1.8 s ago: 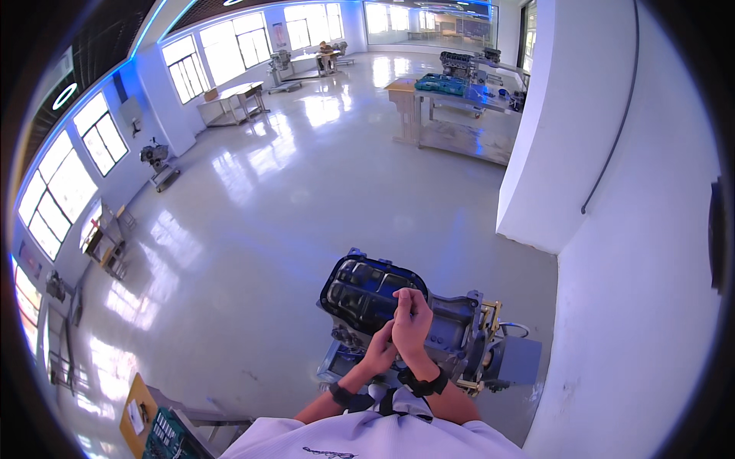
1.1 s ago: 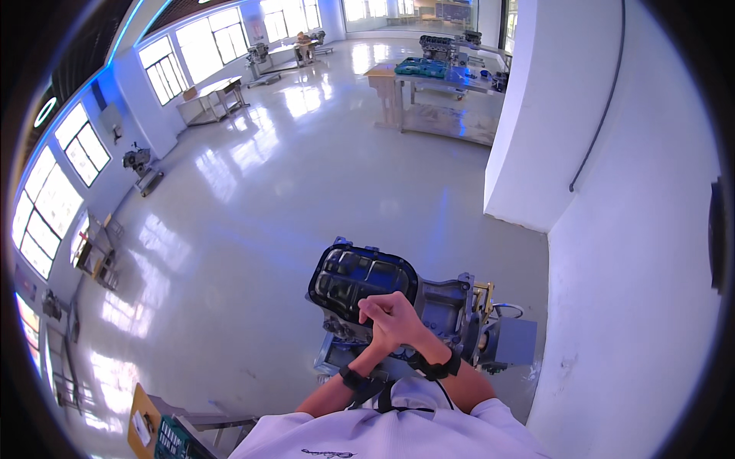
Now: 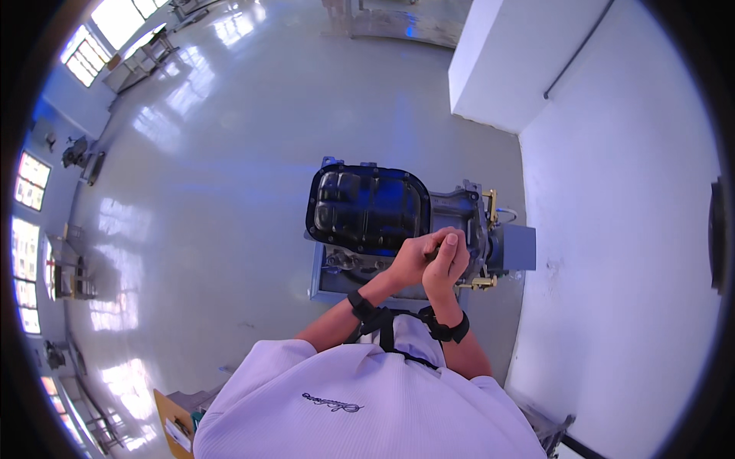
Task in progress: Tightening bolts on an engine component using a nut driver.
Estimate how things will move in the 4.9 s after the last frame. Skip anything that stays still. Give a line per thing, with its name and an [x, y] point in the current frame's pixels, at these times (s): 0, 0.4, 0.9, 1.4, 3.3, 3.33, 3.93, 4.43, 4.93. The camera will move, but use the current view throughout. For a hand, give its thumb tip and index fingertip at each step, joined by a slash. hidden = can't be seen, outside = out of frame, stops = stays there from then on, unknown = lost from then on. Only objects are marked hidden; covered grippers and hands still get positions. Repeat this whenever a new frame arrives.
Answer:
black-handled nut driver: [434, 251] [416, 246] [415, 234] [420, 212] [429, 222] [430, 222] [433, 215] stops
left hand: [444, 261]/[448, 247] [429, 260]/[430, 245] [425, 250]/[431, 230] [431, 220]/[422, 222] [420, 224]/[428, 216] [423, 227]/[430, 218] [422, 222]/[432, 223] [425, 229]/[427, 222] [426, 229]/[431, 220]
right hand: [454, 236]/[435, 235] [497, 283]/[476, 247] [468, 295]/[462, 279] [477, 275]/[465, 266] [431, 226]/[441, 215] [430, 225]/[440, 214] [433, 222]/[442, 203] [432, 226]/[438, 208] [430, 222]/[445, 210]

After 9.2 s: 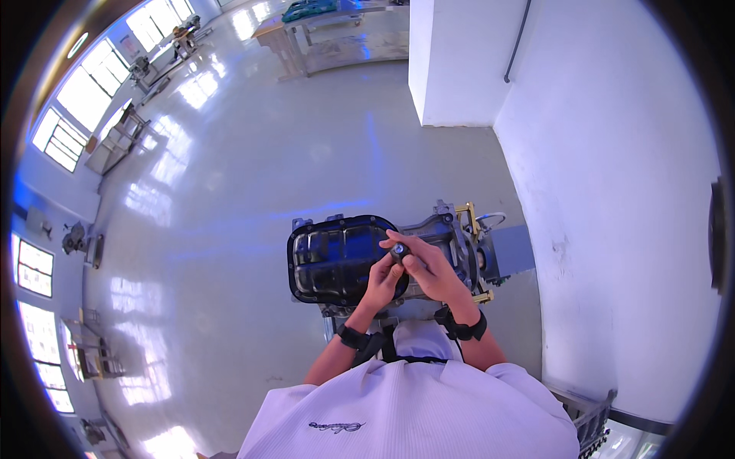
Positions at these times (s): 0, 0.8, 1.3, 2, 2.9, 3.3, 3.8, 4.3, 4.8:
black-handled nut driver: [399, 251] [403, 252] [407, 252] [413, 255] [398, 255] [385, 259] [381, 261] [381, 254] [377, 254]
left hand: [404, 268]/[411, 258] [405, 265]/[410, 254] [409, 265]/[412, 255] [409, 264]/[413, 253] [405, 267]/[400, 260] [400, 272]/[390, 256] [384, 272]/[379, 245] [362, 239]/[381, 254] [367, 243]/[378, 246]
right hand: [400, 261]/[398, 245] [396, 262]/[399, 243] [405, 265]/[407, 244] [403, 267]/[410, 249] [417, 268]/[425, 258] [496, 270]/[482, 289] [474, 271]/[476, 289] [460, 289]/[466, 293] [463, 292]/[468, 295]

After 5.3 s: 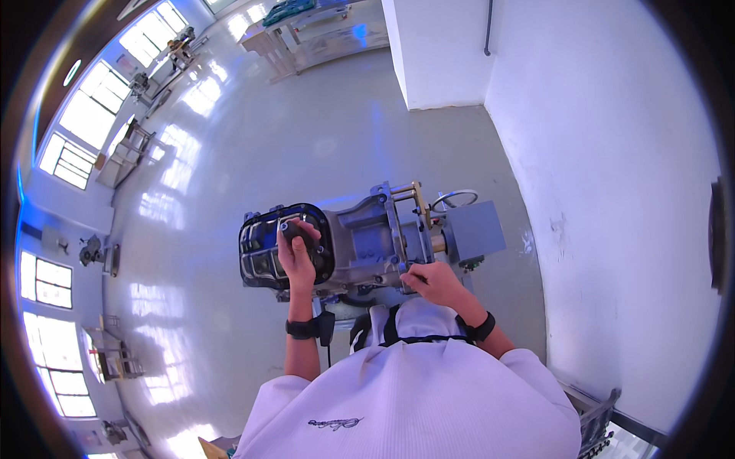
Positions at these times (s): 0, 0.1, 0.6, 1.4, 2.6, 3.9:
black-handled nut driver: [295, 235] [294, 235] [287, 240] [295, 233] [326, 237] [332, 232]
left hand: [297, 240]/[297, 221] [297, 241]/[291, 223] [232, 252]/[238, 239] [305, 242]/[290, 221] [335, 250]/[340, 244] [340, 242]/[344, 236]
right hand: [405, 280]/[416, 283] [406, 280]/[416, 284] [418, 281]/[424, 285] [398, 281]/[405, 281] [316, 249]/[310, 227] [326, 239]/[323, 216]

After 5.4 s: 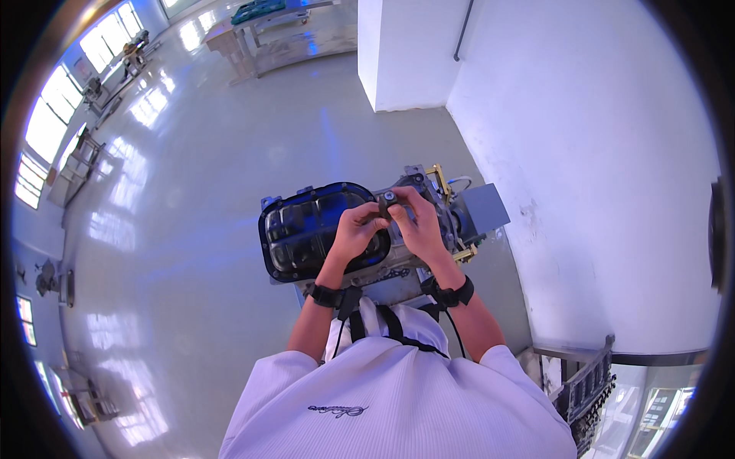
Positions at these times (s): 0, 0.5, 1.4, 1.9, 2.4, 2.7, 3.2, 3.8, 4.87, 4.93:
black-handled nut driver: [387, 203] [385, 198] [368, 200] [381, 208] hidden hidden hidden hidden [386, 219] [396, 219]
left hand: [388, 221]/[388, 212] [386, 220]/[385, 211] [384, 222]/[384, 221] [380, 216]/[382, 218] [372, 213]/[378, 216] [372, 212]/[379, 210] [366, 212]/[370, 210] [371, 213]/[377, 214] [371, 198]/[377, 193] [375, 196]/[380, 191]
right hand: [387, 209]/[389, 196] [385, 206]/[392, 188] [367, 176]/[363, 190] [357, 194]/[381, 214] [356, 181]/[376, 203] [375, 179]/[378, 211] [346, 199]/[370, 217] [354, 205]/[374, 220] [395, 178]/[399, 205] [386, 189]/[400, 210]

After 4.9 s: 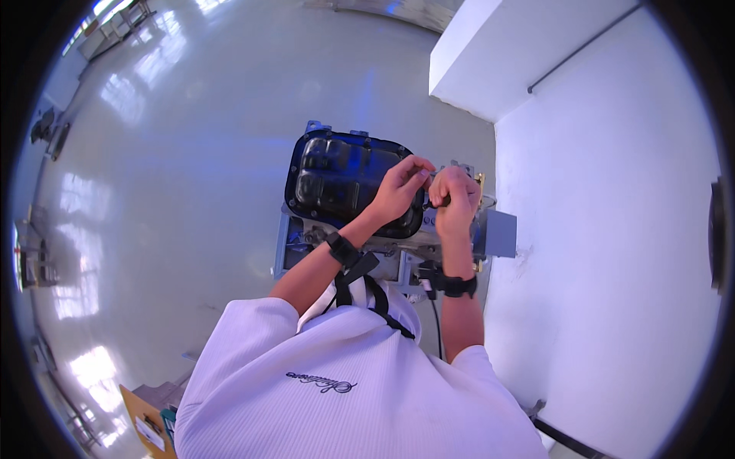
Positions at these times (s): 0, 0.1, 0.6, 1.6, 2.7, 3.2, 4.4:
black-handled nut driver: [440, 202] [451, 207] [441, 198] [445, 198] [442, 202] [489, 198] [343, 206]
left hand: [429, 174]/[435, 172] [433, 174]/[439, 172] [433, 175]/[439, 174] [403, 191]/[410, 188] [306, 269]/[311, 265] [249, 248]/[254, 247] [283, 243]/[289, 239]
right hand: [469, 171]/[458, 196] [458, 175]/[458, 201] [475, 177]/[461, 200] [448, 175]/[451, 194] [469, 165]/[458, 190] [548, 166]/[529, 197] [331, 213]/[334, 194]

